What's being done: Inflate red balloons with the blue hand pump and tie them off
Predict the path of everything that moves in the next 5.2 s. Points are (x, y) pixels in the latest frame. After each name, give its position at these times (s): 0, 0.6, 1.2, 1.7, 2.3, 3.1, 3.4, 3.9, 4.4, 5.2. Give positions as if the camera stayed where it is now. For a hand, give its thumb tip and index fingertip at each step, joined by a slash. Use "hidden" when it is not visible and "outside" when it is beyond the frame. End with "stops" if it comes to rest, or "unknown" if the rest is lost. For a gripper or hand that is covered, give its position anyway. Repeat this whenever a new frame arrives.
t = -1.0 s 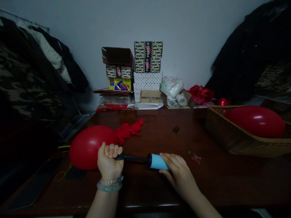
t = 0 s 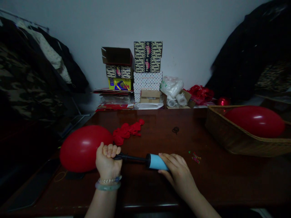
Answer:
red balloon: (85, 148) (106, 140) (82, 148) (105, 141) (76, 148) (99, 138) (74, 147) (100, 141) (86, 143) (104, 140)
blue and black hand pump: (155, 162) (151, 165) (155, 162) (150, 165) (154, 165) (150, 165) (155, 163) (152, 164) (153, 163) (152, 165)
left hand: (108, 142)/(104, 156) (122, 141)/(121, 156) (108, 142)/(105, 156) (122, 141)/(121, 155) (103, 139)/(100, 154) (115, 139)/(113, 154) (103, 140)/(100, 154) (118, 140)/(117, 155) (108, 140)/(105, 154) (123, 140)/(122, 155)
right hand: (161, 170)/(159, 155) (156, 175)/(154, 158) (161, 170)/(158, 155) (155, 175)/(153, 159) (161, 175)/(156, 157) (157, 176)/(154, 157) (161, 171)/(159, 155) (158, 173)/(155, 157) (159, 171)/(157, 155) (157, 175)/(155, 159)

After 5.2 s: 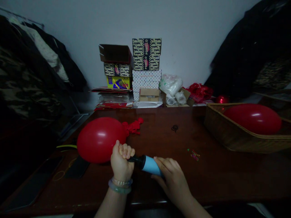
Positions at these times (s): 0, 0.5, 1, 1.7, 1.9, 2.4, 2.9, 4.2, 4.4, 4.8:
red balloon: (100, 140) (77, 146) (100, 140) (75, 144) (73, 149) (103, 138) (76, 146) (70, 150) (76, 147) (100, 139)
blue and black hand pump: (150, 165) (153, 160) (151, 163) (153, 161) (154, 161) (149, 164) (152, 161) (153, 161) (154, 161) (149, 164)
left hand: (121, 140)/(120, 155) (102, 140)/(101, 154) (116, 139)/(116, 155) (101, 141)/(98, 156) (102, 141)/(100, 156) (121, 140)/(120, 155) (102, 141)/(99, 155) (100, 141)/(98, 156) (104, 141)/(102, 155) (119, 140)/(119, 155)
right hand: (155, 174)/(153, 158) (158, 168)/(156, 154) (156, 172)/(155, 157) (159, 169)/(157, 154) (159, 169)/(158, 154) (154, 173)/(153, 158) (158, 169)/(156, 154) (159, 168)/(157, 153) (159, 169)/(157, 154) (155, 173)/(153, 157)

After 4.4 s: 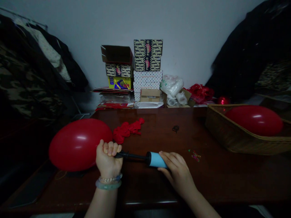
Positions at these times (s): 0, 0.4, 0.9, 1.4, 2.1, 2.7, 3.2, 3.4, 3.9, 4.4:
red balloon: (80, 145) (103, 138) (84, 141) (89, 142) (84, 138) (92, 139) (95, 138) (82, 142) (91, 141) (96, 140)
blue and black hand pump: (156, 160) (151, 163) (153, 160) (154, 160) (152, 161) (153, 161) (150, 162) (152, 161) (154, 161) (150, 161)
left hand: (108, 139)/(105, 153) (122, 139)/(122, 154) (109, 139)/(107, 153) (112, 140)/(111, 154) (110, 139)/(108, 153) (115, 140)/(113, 154) (117, 139)/(115, 153) (107, 140)/(105, 153) (113, 140)/(111, 154) (117, 139)/(115, 153)
right hand: (160, 168)/(159, 153) (157, 171)/(155, 156) (158, 168)/(157, 153) (160, 168)/(159, 153) (159, 169)/(157, 154) (159, 168)/(157, 154) (155, 172)/(153, 156) (158, 169)/(156, 154) (159, 169)/(157, 154) (156, 171)/(154, 155)

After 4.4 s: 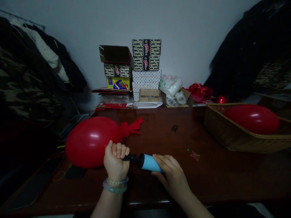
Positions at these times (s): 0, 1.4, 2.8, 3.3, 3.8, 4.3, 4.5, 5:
red balloon: (93, 142) (89, 135) (75, 141) (88, 139) (86, 140) (69, 149) (84, 139) (94, 137)
left hand: (114, 141)/(113, 155) (113, 140)/(112, 155) (106, 141)/(104, 156) (112, 140)/(111, 156) (112, 140)/(112, 156) (99, 140)/(99, 157) (109, 140)/(110, 156) (114, 139)/(113, 155)

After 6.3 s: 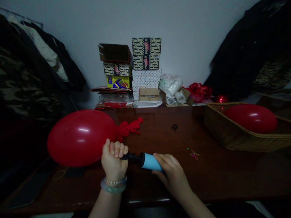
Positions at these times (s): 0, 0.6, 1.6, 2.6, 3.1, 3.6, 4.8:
red balloon: (82, 138) (85, 141) (68, 148) (81, 140) (77, 143) (96, 135) (94, 138)
left hand: (112, 139)/(111, 154) (113, 140)/(110, 154) (101, 140)/(99, 155) (109, 140)/(108, 154) (105, 140)/(103, 155) (119, 139)/(118, 155) (118, 139)/(118, 155)

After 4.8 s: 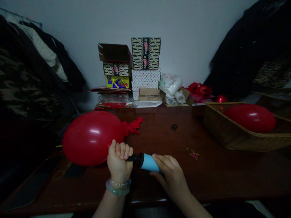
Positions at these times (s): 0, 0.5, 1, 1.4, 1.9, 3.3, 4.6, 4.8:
red balloon: (93, 138) (67, 145) (88, 138) (89, 138) (72, 145) (80, 142) (84, 139) (95, 136)
blue and black hand pump: (148, 162) (151, 160) (150, 161) (147, 162) (154, 160) (152, 160) (151, 161) (149, 162)
left hand: (118, 140)/(117, 155) (101, 140)/(100, 155) (113, 140)/(112, 154) (116, 139)/(115, 154) (106, 140)/(105, 154) (109, 140)/(109, 155) (113, 140)/(113, 155) (120, 140)/(120, 155)
right hand: (153, 171)/(152, 156) (156, 168)/(154, 153) (155, 169)/(154, 154) (153, 171)/(152, 155) (159, 167)/(157, 152) (157, 169)/(155, 154) (156, 169)/(155, 154) (155, 171)/(153, 155)

